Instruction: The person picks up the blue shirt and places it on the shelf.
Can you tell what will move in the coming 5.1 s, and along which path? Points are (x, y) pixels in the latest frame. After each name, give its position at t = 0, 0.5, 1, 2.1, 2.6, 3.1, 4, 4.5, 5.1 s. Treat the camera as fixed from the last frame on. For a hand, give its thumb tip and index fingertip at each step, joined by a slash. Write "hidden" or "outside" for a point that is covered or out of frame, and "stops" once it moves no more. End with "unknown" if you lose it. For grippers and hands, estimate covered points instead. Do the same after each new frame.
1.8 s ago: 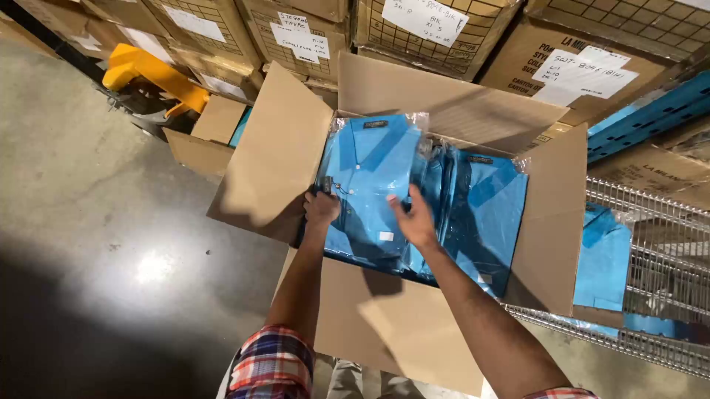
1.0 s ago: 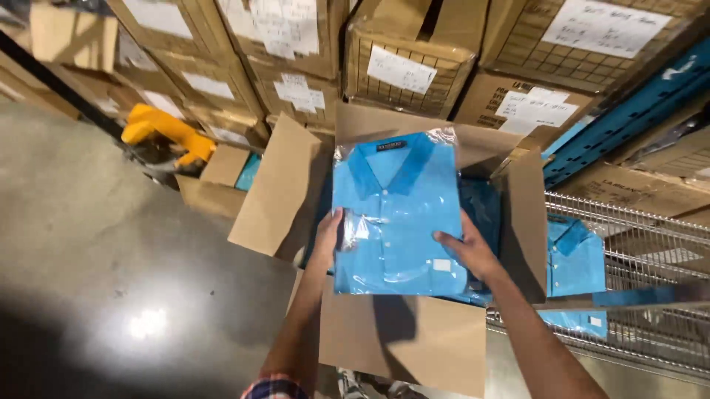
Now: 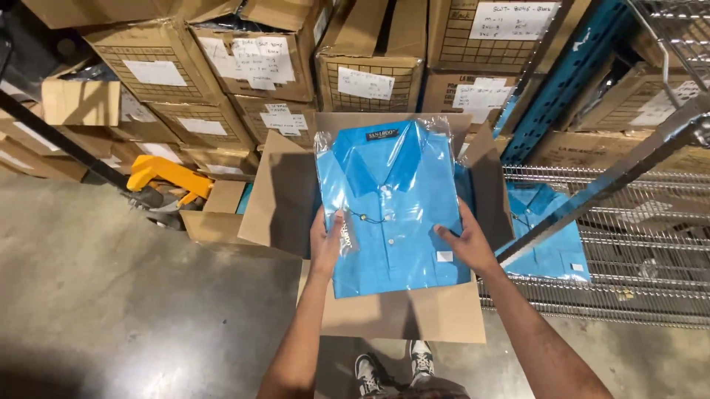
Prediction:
blue polo shirt in plastic bag: (392, 207) (401, 232) (491, 325) (599, 266) (543, 227) (529, 223) (536, 230) stops
left hand: (341, 209)/(333, 196) (352, 234)/(343, 220) (442, 331)/(425, 307) (551, 265)/(524, 247) (492, 227)/(481, 212) (490, 226)/(481, 212) (565, 212)/(559, 206) (528, 258)/(535, 255) (406, 302)/(408, 299)
right hand: (437, 226)/(449, 191) (446, 250)/(458, 214) (540, 339)/(543, 300) (650, 286)/(654, 260) (578, 243)/(581, 221) (552, 238)/(560, 223) outside/(669, 203) (663, 226)/(623, 231) (515, 270)/(496, 272)

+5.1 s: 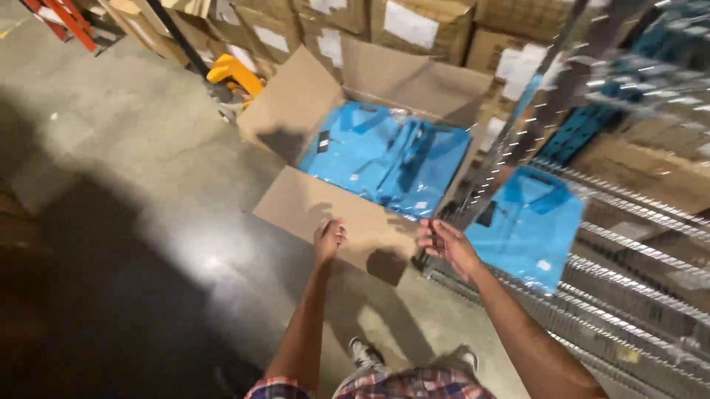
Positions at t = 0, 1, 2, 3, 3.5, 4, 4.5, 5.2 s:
blue polo shirt in plastic bag: (349, 149) (349, 149) (347, 148) (345, 128) (347, 129) (342, 108) (336, 116) (370, 177)
left hand: (339, 219)/(344, 219) (314, 160)/(316, 161) (324, 153)/(316, 154) (314, 111)/(314, 120) (318, 126)/(317, 122) (309, 106)/(309, 103) (303, 113)/(304, 108) (327, 172)/(328, 169)
right hand: (435, 222)/(423, 221) (384, 159)/(386, 157) (366, 151)/(382, 153) (371, 143)/(389, 131) (369, 137)/(388, 125) (374, 122)/(395, 108) (362, 130)/(384, 112) (408, 205)/(428, 184)

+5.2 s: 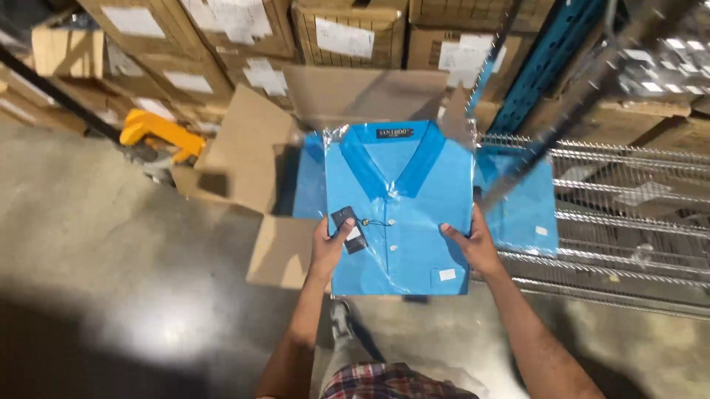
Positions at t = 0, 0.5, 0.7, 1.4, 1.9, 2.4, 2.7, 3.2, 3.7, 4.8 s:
blue polo shirt in plastic bag: (398, 208) (523, 285) (583, 289) (590, 216) (524, 201) (513, 202) (514, 201) (527, 201) stops
left hand: (353, 218)/(349, 214) (465, 302)/(456, 298) (528, 290)/(513, 283) (531, 209)/(512, 201) (477, 189)/(464, 180) (479, 193)/(465, 186) (484, 190)/(468, 182) (507, 169)/(510, 168) (524, 193)/(522, 184) (369, 248)/(375, 242)
right hand: (444, 225)/(455, 197) (577, 311)/(590, 271) (630, 318)/(644, 288) (655, 225)/(648, 207) (583, 201)/(576, 188) (553, 204)/(557, 192) (552, 202)/(555, 191) (657, 173)/(628, 173) (675, 171)/(630, 174) (460, 228)/(438, 232)

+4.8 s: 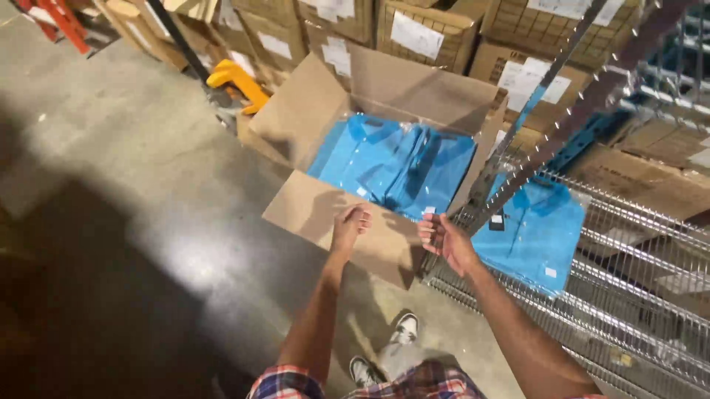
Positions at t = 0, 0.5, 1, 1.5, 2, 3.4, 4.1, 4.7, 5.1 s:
blue polo shirt in plastic bag: (433, 174) (433, 174) (442, 175) (426, 175) (428, 175) (394, 114) (395, 143) (412, 208) (485, 303)
left hand: (361, 209)/(368, 207) (400, 186)/(398, 185) (408, 187)/(411, 170) (381, 156)/(383, 153) (396, 170)/(397, 164) (344, 103)/(355, 115) (335, 113)/(357, 128) (355, 181)/(367, 188) (416, 267)/(429, 276)
right hand: (443, 213)/(426, 215) (437, 185)/(444, 178) (449, 199)/(463, 197) (442, 199)/(458, 196) (438, 199)/(457, 195) (427, 136)/(436, 129) (450, 162)/(450, 165) (476, 208)/(469, 212) (567, 314)/(537, 301)

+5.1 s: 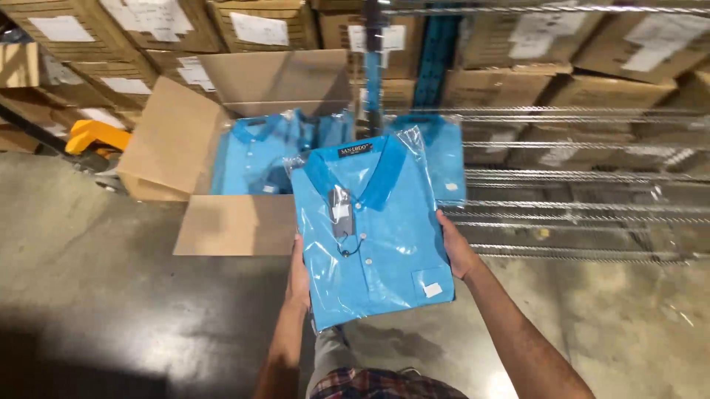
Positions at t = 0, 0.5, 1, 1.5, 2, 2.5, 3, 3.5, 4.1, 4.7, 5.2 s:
blue polo shirt in plastic bag: (372, 229) (460, 222) (472, 174) (444, 156) (422, 151) (414, 148) (410, 153) (418, 156) stops
left hand: (302, 226)/(322, 230) (392, 203)/(405, 210) (431, 142)/(415, 156) (400, 142)/(394, 150) (381, 139)/(376, 142) (380, 133)/(373, 145) (378, 146)/(365, 141) (361, 126)/(377, 125) (373, 140)/(385, 137) (329, 194)/(340, 186) (247, 221)/(257, 213)
right hand: (434, 208)/(419, 212) (529, 216)/(507, 214) (528, 166)/(508, 173) (490, 144)/(479, 154) (463, 140)/(461, 136) (449, 143)/(446, 147) (450, 148)/(453, 142) (511, 102)/(482, 108) (507, 107)/(473, 114) (444, 137)/(416, 150) (352, 179)/(332, 191)

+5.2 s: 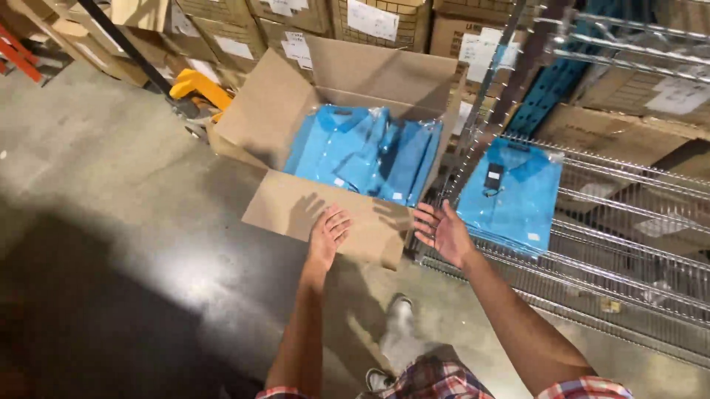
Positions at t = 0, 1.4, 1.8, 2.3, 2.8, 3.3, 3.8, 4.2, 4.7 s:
blue polo shirt in plastic bag: (405, 162) (405, 155) (399, 145) (380, 125) (367, 112) (363, 130) (377, 172) (446, 245) (555, 273)
left hand: (327, 211)/(337, 205) (381, 142)/(377, 160) (372, 138)/(370, 133) (351, 122)/(347, 108) (334, 117)/(328, 100) (332, 132)/(327, 116) (343, 172)/(337, 153) (406, 249)/(395, 225) (507, 263)/(496, 237)
right hand: (447, 199)/(419, 204) (415, 173)/(431, 176) (429, 161)/(438, 164) (408, 138)/(421, 132) (399, 124)/(412, 115) (391, 142)/(404, 130) (413, 188)/(427, 170) (482, 265)/(498, 242) (592, 303)/(611, 286)

